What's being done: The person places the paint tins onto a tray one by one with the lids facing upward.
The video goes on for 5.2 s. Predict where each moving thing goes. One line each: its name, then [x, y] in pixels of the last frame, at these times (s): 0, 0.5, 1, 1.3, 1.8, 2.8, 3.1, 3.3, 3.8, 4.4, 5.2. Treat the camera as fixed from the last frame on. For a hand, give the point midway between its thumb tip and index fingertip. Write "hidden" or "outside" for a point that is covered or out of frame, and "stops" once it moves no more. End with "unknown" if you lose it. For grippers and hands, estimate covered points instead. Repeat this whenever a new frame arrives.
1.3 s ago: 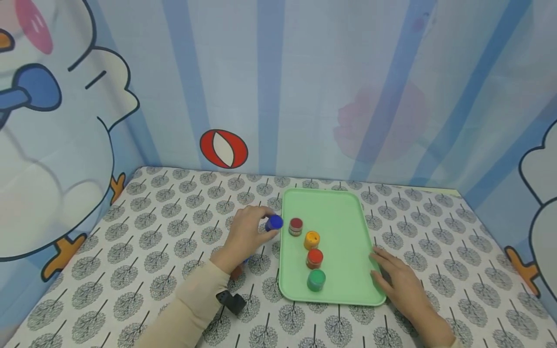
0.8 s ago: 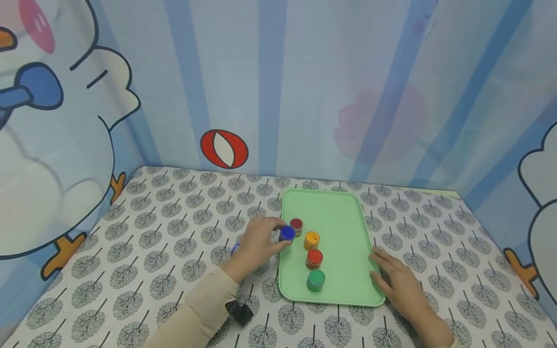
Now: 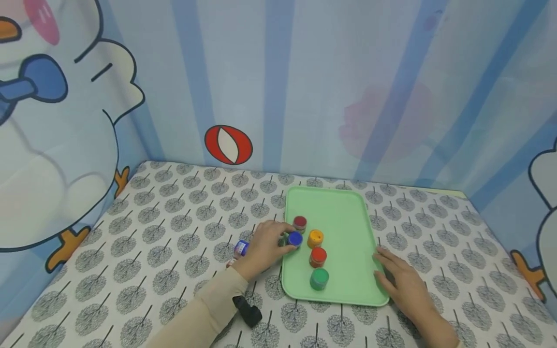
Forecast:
lighter blue paint tin: [242, 247] [242, 247] [242, 247] [242, 247] [243, 248] [245, 249] [244, 249] [245, 248] [245, 248] [244, 249] [250, 238]
left hand: [295, 234] [293, 232] [295, 231] [288, 230] [275, 229] [252, 240] [249, 241] [250, 241] [252, 243] [251, 246] [258, 235]

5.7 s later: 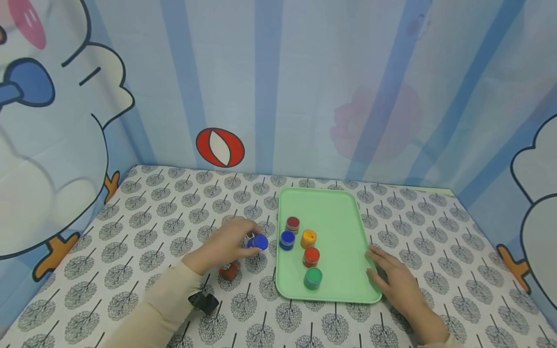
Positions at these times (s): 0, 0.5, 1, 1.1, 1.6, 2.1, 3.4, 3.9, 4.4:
lighter blue paint tin: [259, 243] [269, 243] [277, 247] [278, 248] [283, 250] [285, 252] stops
left hand: [262, 238] [273, 238] [279, 242] [280, 242] [284, 245] [285, 245] [286, 247] [285, 244] [274, 241]

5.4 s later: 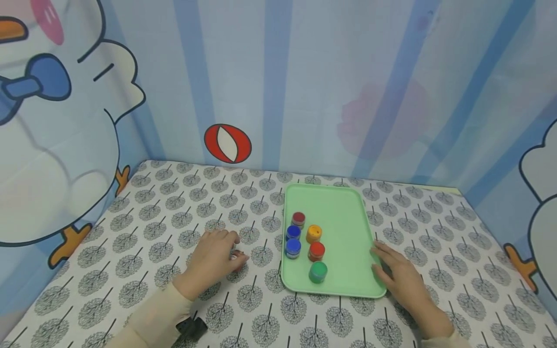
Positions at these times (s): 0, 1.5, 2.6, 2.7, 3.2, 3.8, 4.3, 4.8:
reddish-brown paint tin: [235, 255] [241, 257] [265, 254] [268, 255] [283, 262] [292, 263] stops
left hand: [245, 246] [248, 251] [270, 247] [274, 247] [287, 254] [293, 259] stops

